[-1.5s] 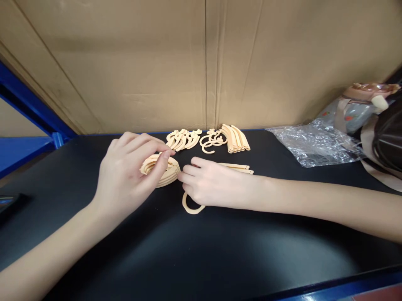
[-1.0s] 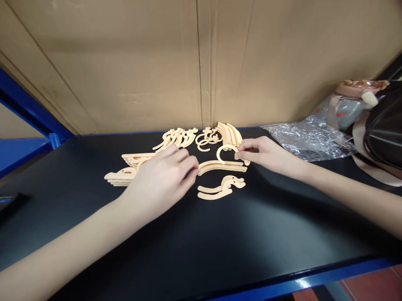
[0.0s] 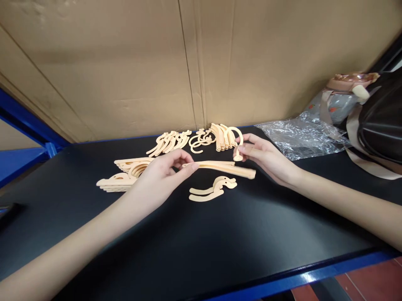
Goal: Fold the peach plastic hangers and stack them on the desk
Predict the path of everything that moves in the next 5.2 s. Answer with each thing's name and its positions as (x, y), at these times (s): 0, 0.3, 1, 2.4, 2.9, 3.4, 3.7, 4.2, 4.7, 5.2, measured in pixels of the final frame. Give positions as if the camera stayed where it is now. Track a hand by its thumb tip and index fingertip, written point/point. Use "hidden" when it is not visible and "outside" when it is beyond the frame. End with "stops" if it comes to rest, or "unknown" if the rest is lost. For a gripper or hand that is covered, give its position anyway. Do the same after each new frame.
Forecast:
peach plastic hanger hook: (239, 136) (234, 151) (223, 152) (227, 158) (229, 160) (228, 165) (226, 163) (227, 163) (227, 161) (230, 158)
long peach plastic hanger arm: (226, 168) (205, 204) (198, 202) (215, 194) (219, 197) (220, 200) (220, 199) (220, 200) (217, 194) (216, 196)
left hand: (198, 165)/(192, 172) (196, 174)/(203, 182) (205, 200)/(192, 212) (208, 201)/(217, 189) (209, 202)/(220, 193) (207, 202)/(221, 195) (205, 201)/(221, 194) (205, 201)/(220, 195) (210, 200)/(218, 190) (210, 199)/(215, 195)
right hand: (237, 149)/(236, 144) (231, 162)/(229, 151) (226, 175)/(221, 169) (230, 175)/(220, 150) (231, 177)/(219, 161) (229, 180)/(221, 167) (229, 181)/(221, 168) (228, 181)/(222, 168) (225, 179)/(220, 165) (229, 172)/(222, 157)

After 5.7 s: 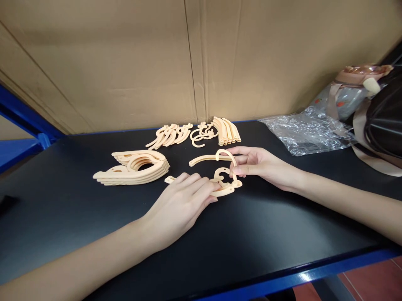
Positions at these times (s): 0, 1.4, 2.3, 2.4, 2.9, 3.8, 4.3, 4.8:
peach plastic hanger hook: (231, 156) (233, 153) (219, 150) (217, 146) (190, 163) (193, 148) (193, 154) (199, 155)
long peach plastic hanger arm: (220, 192) (219, 191) (211, 197) (195, 213) (187, 209) (177, 220) (172, 222) (174, 224)
long peach plastic hanger arm: (211, 157) (211, 157) (219, 160) (227, 160) (228, 155) (225, 148) (223, 183) (224, 176)
left hand: (215, 194)/(219, 191) (216, 197)/(221, 186) (218, 208)/(226, 178) (217, 206)/(224, 183) (210, 174)/(220, 184) (204, 167)/(215, 178) (198, 172)/(218, 174) (207, 176)/(225, 176)
right hand: (231, 173)/(220, 155) (231, 172)/(227, 152) (237, 162)/(233, 164) (241, 161)/(236, 160) (245, 155)/(232, 156) (237, 156)/(236, 159) (230, 187)/(229, 178) (230, 180)/(233, 171)

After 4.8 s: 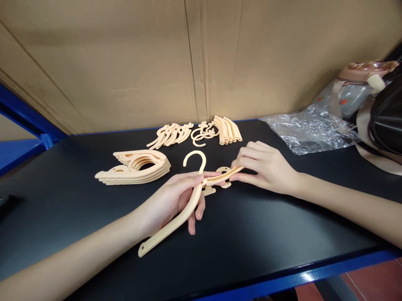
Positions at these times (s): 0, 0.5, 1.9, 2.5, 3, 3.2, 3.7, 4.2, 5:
peach plastic hanger hook: (200, 155) (202, 154) (207, 152) (208, 158) (219, 171) (220, 179) (219, 172) (230, 144) (223, 159)
long peach plastic hanger arm: (175, 223) (177, 223) (177, 222) (180, 227) (223, 198) (223, 191) (224, 183) (228, 157) (221, 169)
long peach plastic hanger arm: (225, 176) (227, 179) (232, 184) (215, 154) (215, 160) (214, 172) (216, 162) (232, 131) (223, 149)
wavy peach hanger end piece: (209, 191) (209, 191) (209, 191) (209, 191) (209, 191) (209, 191) (209, 191) (209, 191) (232, 219)
wavy peach hanger end piece: (221, 170) (221, 170) (221, 170) (221, 170) (221, 170) (221, 170) (221, 170) (221, 170) (238, 202)
left hand: (208, 175)/(226, 175) (213, 177)/(225, 180) (215, 178)/(228, 181) (228, 196)/(220, 223) (227, 204)/(221, 216) (218, 182)/(218, 204) (214, 175)/(220, 186) (213, 196)/(224, 184) (223, 223)/(235, 212)
right hand: (231, 179)/(234, 170) (231, 180)/(236, 172) (229, 194)/(247, 182) (226, 205)/(218, 188) (236, 169)/(239, 172) (237, 171)/(235, 178) (228, 194)/(227, 177) (236, 164)/(235, 148) (236, 165)/(228, 161)

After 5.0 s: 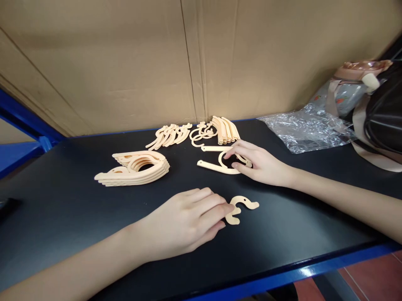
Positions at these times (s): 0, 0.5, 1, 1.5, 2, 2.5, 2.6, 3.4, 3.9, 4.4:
long peach plastic hanger arm: (220, 169) (224, 179) (220, 181) (225, 180) (224, 180) (225, 180) (224, 180) (225, 181) stops
wavy peach hanger end piece: (231, 217) (209, 190) (200, 171) (197, 177) (197, 183) (198, 185) (198, 185) (198, 186) (198, 189) (199, 192)
wavy peach hanger end piece: (236, 201) (231, 208) stops
left hand: (222, 221)/(233, 211) (210, 193)/(218, 192) (199, 177)/(202, 175) (200, 177)/(194, 192) (213, 187)/(189, 198) (213, 188)/(190, 200) (213, 188)/(190, 200) (213, 188)/(189, 202) (212, 190)/(192, 202) (211, 193)/(192, 203)
right hand: (234, 164)/(226, 161) (232, 170)/(222, 161) (229, 190)/(223, 179) (233, 183)/(231, 181) (235, 183)/(229, 181) (235, 184)/(230, 182) (235, 184)/(230, 181) (237, 186)/(230, 183) stops

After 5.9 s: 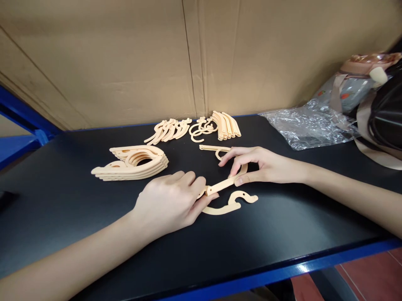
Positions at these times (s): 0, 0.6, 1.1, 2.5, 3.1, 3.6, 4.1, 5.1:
peach plastic hanger hook: (218, 154) (217, 154) (217, 152) (207, 157) (206, 166) (208, 172) (209, 180) (197, 183)
long peach plastic hanger arm: (226, 183) (226, 186) (227, 188) (212, 152) (198, 156) (200, 158) (198, 160) (204, 166)
long peach plastic hanger arm: (217, 148) (217, 148) (217, 146) (212, 177) (211, 176) (211, 183) (210, 194) (204, 189)
wavy peach hanger end piece: (201, 193) (200, 199) (213, 171) (203, 149) (203, 158) (204, 161) (202, 163) (207, 171)
wavy peach hanger end piece: (231, 205) (231, 205) (231, 205) (231, 205) (231, 205) (231, 205) (227, 219) (241, 179)
left hand: (211, 192)/(191, 195) (204, 196)/(199, 201) (197, 193)/(214, 195) (192, 175)/(202, 172) (191, 180)/(205, 171) (194, 177)/(204, 175) (195, 173)/(202, 174) (187, 175)/(203, 179)
right hand: (238, 187)/(234, 185) (239, 190)/(232, 182) (236, 190)/(220, 160) (231, 170)/(228, 169) (231, 198)/(221, 196) (227, 192)/(213, 181) (229, 219)/(216, 198) (239, 183)/(250, 193)

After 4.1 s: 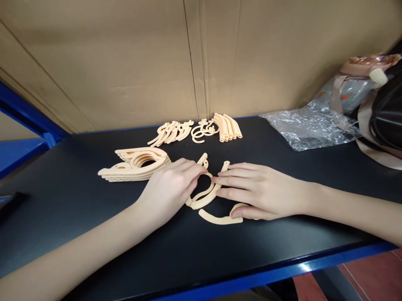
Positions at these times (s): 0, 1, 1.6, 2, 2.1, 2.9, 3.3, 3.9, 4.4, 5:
peach plastic hanger hook: (211, 181) (200, 183) (202, 185) (202, 184) (202, 183) (202, 188) hidden hidden hidden hidden
long peach plastic hanger arm: (201, 161) (207, 166) (209, 164) (209, 166) (209, 166) (211, 162) (191, 168) (200, 163) (197, 163) (192, 164)
long peach plastic hanger arm: (212, 194) (207, 190) (213, 194) (210, 196) (209, 195) (217, 206) (217, 202) (214, 189) stops
wavy peach hanger end piece: (205, 164) (210, 171) (211, 169) (211, 171) (211, 171) (209, 168) (207, 167) (208, 166) stops
wavy peach hanger end piece: (230, 218) (243, 180) (247, 169) (243, 172) (243, 173) (242, 179) (237, 168) (233, 176) (234, 178) (236, 182)
left hand: (198, 174)/(204, 175) (190, 175)/(206, 180) (207, 187)/(212, 180) (198, 178)/(210, 180) (195, 176)/(208, 180) (213, 193)/(216, 187) (219, 204)/(209, 208) (217, 192)/(217, 194) stops
right hand: (232, 218)/(219, 198) (241, 183)/(251, 193) (233, 170)/(243, 167) (239, 174)/(243, 177) (239, 177)/(241, 178) (240, 184)/(241, 185) (236, 173)/(237, 176) (234, 180)/(229, 181) (235, 182)/(232, 185) (236, 190)/(230, 190)

